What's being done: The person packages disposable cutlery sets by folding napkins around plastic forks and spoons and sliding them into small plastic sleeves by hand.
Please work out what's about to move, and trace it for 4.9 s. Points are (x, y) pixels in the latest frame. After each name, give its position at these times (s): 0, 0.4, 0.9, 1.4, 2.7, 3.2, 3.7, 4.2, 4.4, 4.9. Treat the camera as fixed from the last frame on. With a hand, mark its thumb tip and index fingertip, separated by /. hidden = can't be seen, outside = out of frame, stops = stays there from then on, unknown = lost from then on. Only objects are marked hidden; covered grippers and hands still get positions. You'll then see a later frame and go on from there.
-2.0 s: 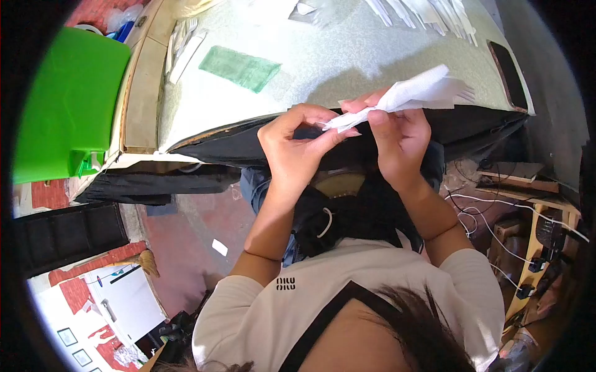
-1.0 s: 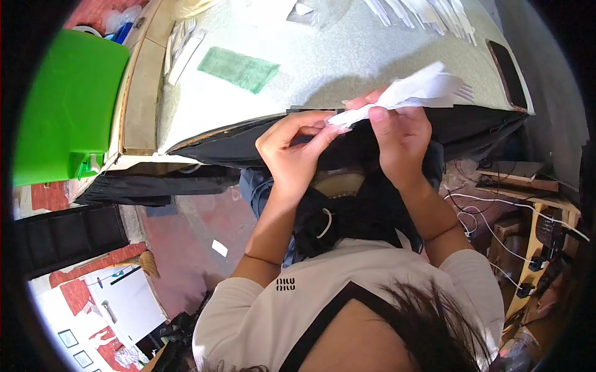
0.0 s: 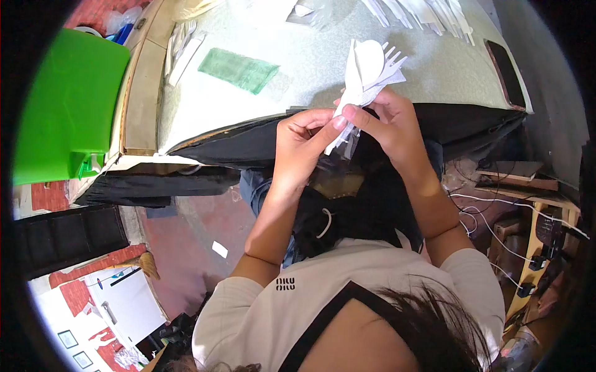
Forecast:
napkin-wrapped plastic fork and spoon set: (361, 88) (367, 82) (368, 97) (343, 114) (338, 118) (335, 125) (335, 111) (345, 105) (341, 109) (339, 118)
clear plastic sleeve: (347, 144) (342, 149) (338, 154) (334, 160) (338, 147) (334, 153) (336, 131) (338, 122) (341, 122) (331, 133)
left hand: (340, 122)/(343, 113) (345, 123)/(344, 108) (350, 127)/(343, 109) (354, 133)/(340, 97) (339, 130)/(347, 127) (351, 138)/(341, 101) (331, 131)/(329, 122) (328, 124)/(318, 112) (334, 126)/(327, 112) (324, 123)/(323, 115)
right hand: (350, 114)/(343, 100) (374, 94)/(372, 64) (392, 79)/(383, 67) (359, 100)/(349, 93) (356, 107)/(351, 97) (351, 112)/(348, 103) (363, 102)/(359, 92) (372, 100)/(370, 91) (368, 104)/(365, 96) (371, 107)/(368, 97)

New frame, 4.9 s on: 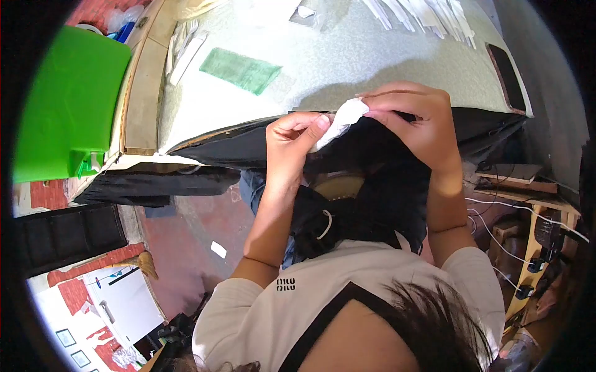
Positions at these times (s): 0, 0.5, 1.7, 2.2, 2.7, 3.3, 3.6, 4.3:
napkin-wrapped plastic fork and spoon set: (342, 121) (341, 116) (336, 111) (343, 106) (345, 107) (344, 106) (340, 106) (336, 134)
clear plastic sleeve: (333, 136) (342, 140) hidden hidden hidden hidden hidden (340, 147)
left hand: (327, 125)/(326, 117) (345, 138)/(341, 124) (334, 130)/(339, 126) (341, 128)/(329, 112) (345, 127)/(332, 104) (343, 126)/(327, 104) (330, 123)/(321, 102) (340, 128)/(337, 111)
right hand: (374, 110)/(371, 100) (368, 110)/(362, 98) (366, 115)/(358, 72) (366, 109)/(359, 82) (366, 105)/(358, 83) (357, 100)/(358, 85) (350, 105)/(349, 88) (359, 112)/(355, 97)

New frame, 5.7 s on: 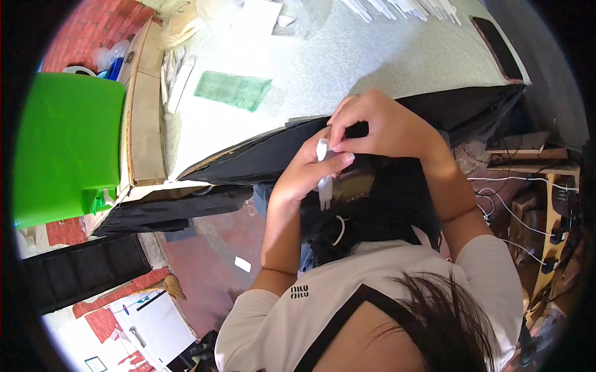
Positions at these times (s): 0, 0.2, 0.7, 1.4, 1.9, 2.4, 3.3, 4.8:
napkin-wrapped plastic fork and spoon set: (324, 169) (319, 162) (321, 153) (324, 153) (320, 148) (318, 160) (320, 173) (338, 156)
clear plastic sleeve: (326, 172) (322, 166) (324, 163) (327, 159) (323, 155) (318, 169) (323, 177) (329, 153)
left hand: (352, 156)/(349, 140) (350, 162)/(338, 122) (360, 171)/(342, 102) (315, 127)/(340, 112) (307, 130)/(343, 136) (302, 121)/(338, 117) (307, 150)/(348, 132) (299, 147)/(302, 116)
right hand: (344, 145)/(338, 139) (343, 134)/(332, 128) (343, 165)/(340, 158) (340, 120)/(338, 106) (342, 117)/(336, 107) (341, 140)/(337, 132) (348, 155)/(341, 152) (351, 169)/(342, 152)

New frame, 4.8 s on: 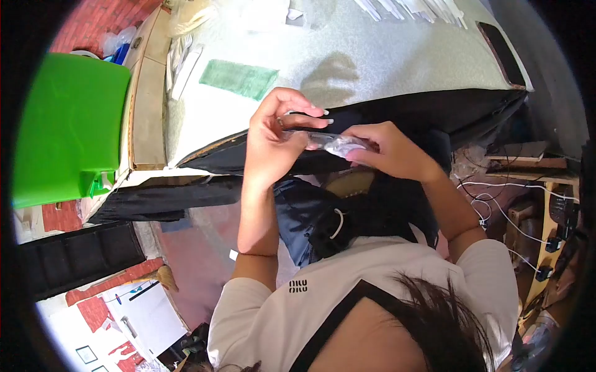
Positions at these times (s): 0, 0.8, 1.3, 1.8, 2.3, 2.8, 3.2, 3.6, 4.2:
napkin-wrapped plastic fork and spoon set: (343, 146) (384, 147) (368, 131) (387, 96) outside outside stops
clear plastic sleeve: (333, 143) (374, 141) (367, 132) (387, 97) outside hidden hidden hidden hidden
clear plastic sleeve: hidden hidden hidden hidden hidden hidden (255, 95) (266, 109) (364, 189)
left hand: (304, 135)/(309, 105) (333, 117)/(358, 105) (352, 115)/(363, 91) (374, 143)/(385, 128) (308, 162)/(316, 145) (262, 156)/(265, 143) (261, 114)/(257, 94) (259, 114)/(254, 95) (270, 119)/(263, 95)
right hand: (354, 160)/(345, 143) (372, 136)/(366, 142) (367, 140)/(371, 130) (372, 83)/(388, 77) outside (292, 42)/(282, 36) (278, 100)/(270, 96) (306, 128)/(288, 128) (411, 131)/(389, 131)

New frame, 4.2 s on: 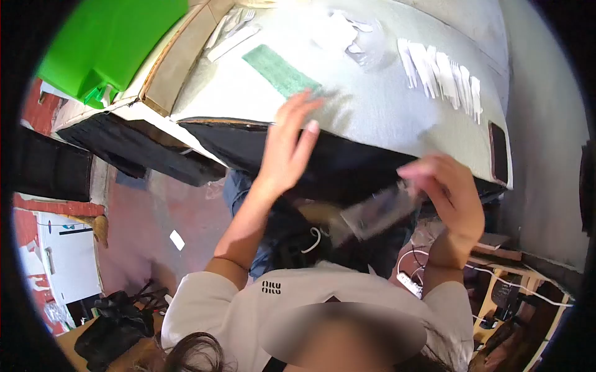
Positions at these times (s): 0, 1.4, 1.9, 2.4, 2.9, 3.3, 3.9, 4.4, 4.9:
clear plastic sleeve: (374, 212) (325, 156) (297, 146) (252, 140) (290, 133) (276, 142) (234, 157) (231, 155) (252, 160)
left hand: (313, 124)/(316, 102) (323, 140)/(330, 136) (273, 119)/(291, 118) (241, 115)/(258, 117) (272, 91)/(289, 100) (274, 129)/(282, 133) (233, 152)/(241, 154) (228, 150)/(236, 152) (252, 147)/(263, 150)
right hand: (425, 182)/(411, 176) (340, 140)/(341, 127) (341, 112)/(342, 110) (455, 105)/(451, 105) (493, 136)/(484, 133) (397, 36)/(400, 39) (359, 31)/(359, 29) (353, 23)/(362, 23) (370, 42)/(374, 48)

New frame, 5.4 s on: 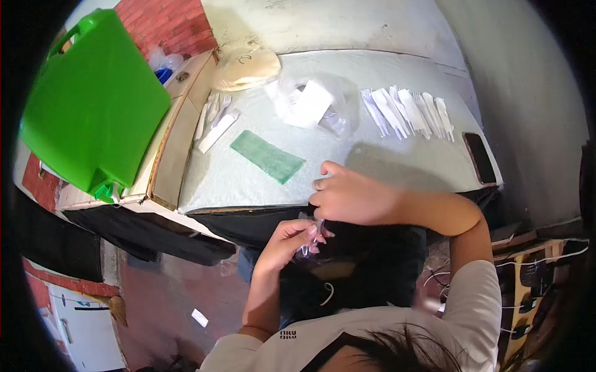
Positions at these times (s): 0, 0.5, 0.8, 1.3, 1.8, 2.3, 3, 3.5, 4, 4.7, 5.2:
clear plastic sleeve: (305, 238) (276, 248) (270, 247) (339, 242) (349, 241) (354, 243) (353, 244) (329, 234) (339, 244) (344, 237) (335, 234)
white plastic fork: (316, 230) (284, 213) (271, 208) (347, 191) (357, 188) (363, 192) (366, 197) (353, 190) (356, 188) (346, 184) (333, 181)
white paper napkin: (312, 102) (312, 101) (318, 102) (333, 165) (343, 173) (342, 175) (343, 170) (344, 170) (351, 174) (334, 182) (341, 185)
left hand: (314, 230)/(323, 239) (277, 237)/(287, 245) (267, 235)/(278, 238) (340, 223)/(350, 224) (352, 222)/(361, 222) (358, 227)/(366, 228) (357, 229)/(362, 235) (332, 218)/(345, 228) (340, 220)/(350, 227) (340, 217)/(351, 224) (330, 213)/(342, 217)
right hand: (334, 218)/(327, 213) (311, 99)/(319, 80) (316, 94)/(309, 89) (364, 157)/(341, 152) (393, 173)/(354, 168) (371, 196)/(362, 174) (375, 183)/(361, 169) (393, 185)/(363, 168) (380, 181)/(364, 173) (367, 182)/(344, 177) (360, 185)/(345, 183)

